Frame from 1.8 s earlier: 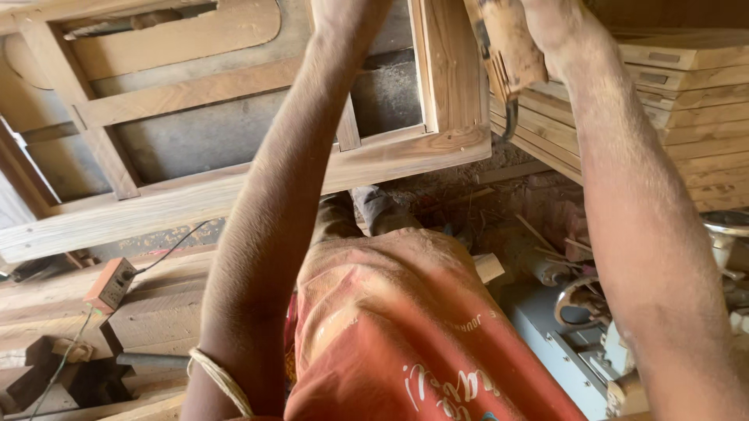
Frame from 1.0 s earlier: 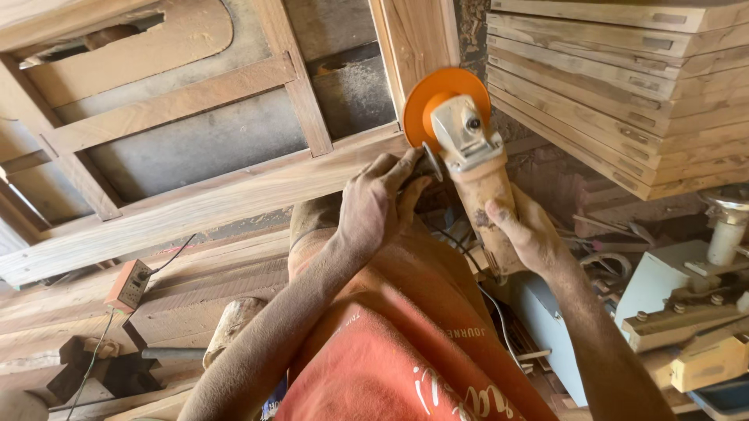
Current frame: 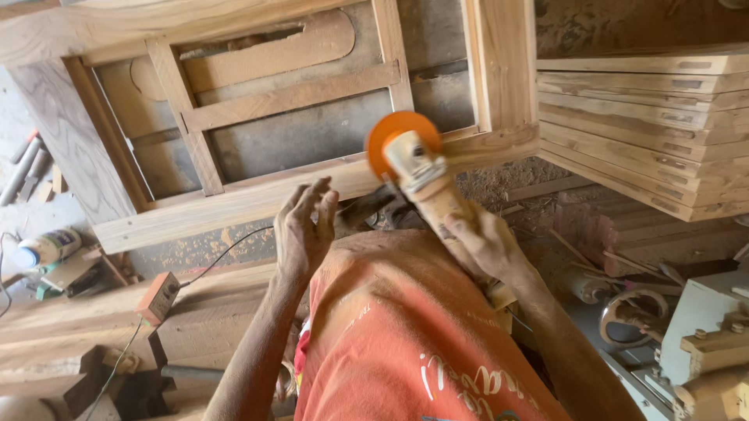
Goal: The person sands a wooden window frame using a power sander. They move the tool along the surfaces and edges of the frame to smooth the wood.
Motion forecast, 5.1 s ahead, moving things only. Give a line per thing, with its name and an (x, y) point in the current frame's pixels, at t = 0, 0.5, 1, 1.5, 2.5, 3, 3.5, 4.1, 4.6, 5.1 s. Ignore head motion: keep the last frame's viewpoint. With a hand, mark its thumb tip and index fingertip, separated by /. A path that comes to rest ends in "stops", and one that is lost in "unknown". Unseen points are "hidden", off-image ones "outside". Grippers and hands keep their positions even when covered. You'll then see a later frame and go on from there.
power sander with orange disc: (426, 181) (596, 236) (535, 273) (549, 274) (422, 161) (516, 142) (567, 135) (344, 154) (153, 200) (182, 189)
wooden window frame: (293, 96) (293, 89) (276, 98) (303, 91) (274, 50) stops
left hand: (338, 193)/(329, 173) (338, 192)/(332, 149) outside outside (359, 195)/(345, 141) (467, 147)/(472, 121) (515, 140)/(520, 112) (312, 192)/(296, 165) (144, 240)/(123, 223) (153, 234)/(133, 211)
right hand: (453, 220)/(451, 215) (575, 254)/(554, 247) (521, 285)/(507, 279) (527, 284)/(518, 281) (433, 221)/(447, 207) (526, 183)/(509, 180) (576, 174)/(561, 171) (380, 183)/(392, 167) (180, 220)/(206, 196) (215, 216)/(251, 193)

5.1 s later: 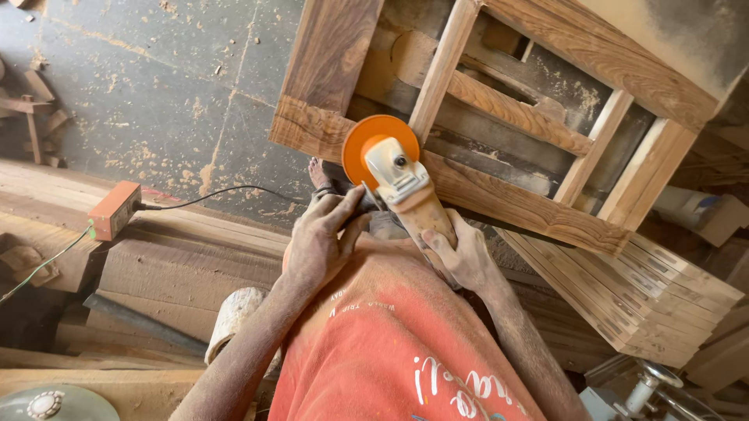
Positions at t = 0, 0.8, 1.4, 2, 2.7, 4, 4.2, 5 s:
power sander with orange disc: (405, 191) (475, 193) (492, 76) (551, 94) (624, 169) (488, 229) (443, 210) (365, 175)
left hand: (365, 220)/(360, 188) (435, 208)/(438, 170) (445, 73)/(452, 41) (509, 83)/(518, 57) (601, 152)/(607, 132) (454, 239)/(460, 207) (408, 227)/(404, 195) (333, 198)/(319, 172)
right hand: (426, 231)/(431, 216) (464, 245)/(478, 235) (478, 133)/(489, 135) (528, 146)/(531, 150) (598, 209)/(587, 218) (474, 276)/(490, 259) (453, 256)/(460, 232) (393, 230)/(399, 214)

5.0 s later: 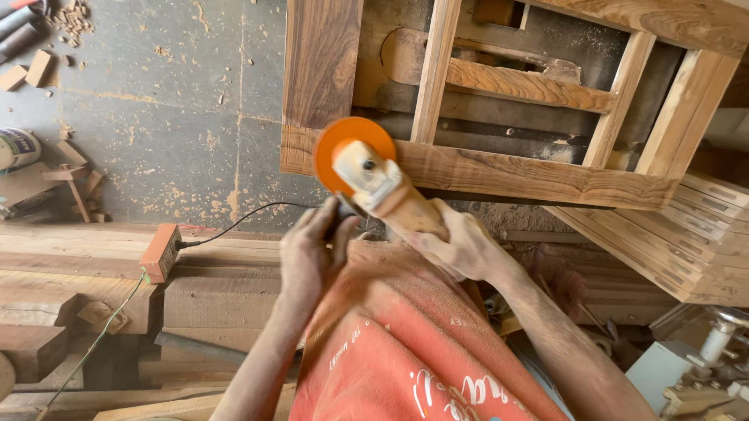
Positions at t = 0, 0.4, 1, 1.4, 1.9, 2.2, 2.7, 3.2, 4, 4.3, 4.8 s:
power sander with orange disc: (379, 189) (396, 190) (373, 185) (383, 181) (364, 27) outside (602, 4) (671, 32) (486, 47) (470, 127) (536, 117)
left hand: (352, 220)/(334, 197) (364, 218)/(346, 196) (340, 216)/(318, 193) (349, 210)/(328, 191) (325, 60)/(299, 37) outside (570, 6)/outside (641, 23)/outside (449, 60)/(434, 49) (446, 131)/(428, 107) (506, 119)/(492, 91)
right hand: (418, 239)/(421, 218) (420, 233)/(427, 213) (404, 220)/(411, 212) (415, 212)/(422, 201) (402, 67)/(412, 90) outside/(437, 11) (622, 41)/(592, 66) (681, 61)/(640, 79) (517, 93)/(500, 121) (496, 167)/(486, 168) (546, 167)/(526, 181)

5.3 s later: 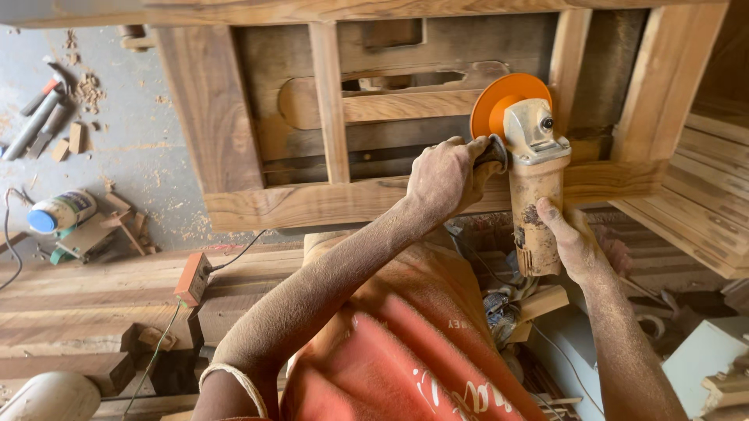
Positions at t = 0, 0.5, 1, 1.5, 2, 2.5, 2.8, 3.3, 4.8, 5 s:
power sander with orange disc: (535, 160) (554, 157) (306, 186) (213, 167) (201, 15) (215, 110) (241, 209) (202, 40) (645, 3) (680, 10)
left hand: (501, 165)/(488, 144) (513, 160)/(505, 140) (271, 222)/(254, 202) (182, 205)/(162, 185) (161, 37)/(138, 19) (176, 146)/(164, 128) (213, 238)/(194, 218) (173, 84)/(149, 64) (587, 12)/outside (606, 22)/(601, 7)
right hand: (546, 202)/(531, 200) (562, 198)/(543, 197) (346, 230)/(359, 215) (251, 201)/(287, 184) (215, 44)/(272, 73) (252, 148)/(294, 159) (268, 231)/(308, 206) (241, 76)/(290, 101) (670, 40)/(632, 65) (694, 45)/(654, 58)

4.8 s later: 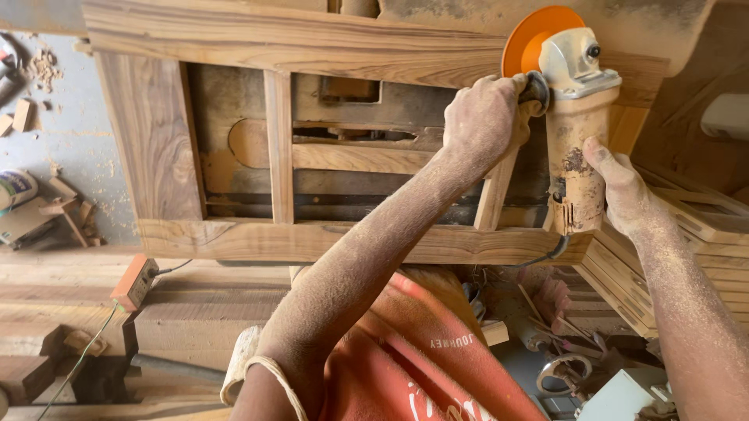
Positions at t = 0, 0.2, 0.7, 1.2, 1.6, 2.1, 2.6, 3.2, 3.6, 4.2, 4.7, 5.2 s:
power sander with orange disc: (577, 105) (606, 115) (368, 78) (295, 86) (301, 161) (313, 147) (227, 66) (163, 203) (223, 246) (382, 257) (357, 257) (335, 257)
left hand: (526, 106)/(517, 85) (545, 114)/(543, 98) (324, 91)/(313, 72) (252, 107)/(240, 87) (258, 190)/(240, 161) (268, 175)/(249, 150) (177, 78)/(154, 55) (144, 246)/(121, 229) (204, 290)/(183, 274) (343, 296)/(329, 275) (326, 296)/(310, 276) (304, 294)/(288, 273)
right hand: (594, 142)/(568, 150) (614, 149)/(586, 148) (390, 124)/(400, 122) (317, 134)/(343, 146) (333, 200)/(353, 212) (342, 191)/(360, 187) (234, 90)/(286, 112) (199, 228)/(225, 212) (259, 267)/(283, 246) (419, 279)/(422, 261) (392, 273)/(400, 258) (370, 277)/(375, 262)

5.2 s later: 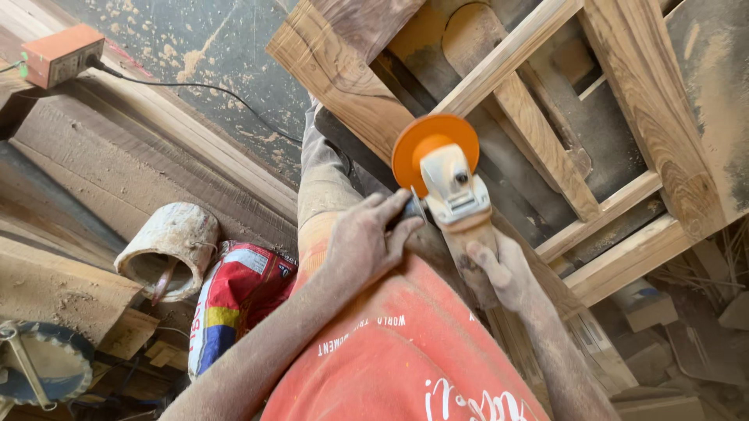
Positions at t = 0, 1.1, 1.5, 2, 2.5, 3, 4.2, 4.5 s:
power sander with orange disc: (458, 205) (336, 89) (409, 76) (376, 25) outside (357, 75) (363, 100) (368, 50)
left hand: (418, 220)/(405, 188) (289, 121)/(266, 85) (349, 106)/(329, 72) (318, 64)/(290, 29) outside (307, 103)/(288, 70) (320, 136)/(298, 107) (322, 85)/(300, 53)
right hand: (473, 243)/(462, 231) (376, 143)/(381, 138) (437, 126)/(430, 121) (420, 73)/(419, 70) outside (392, 118)/(400, 120) (404, 139)/(415, 138) (409, 93)/(413, 93)

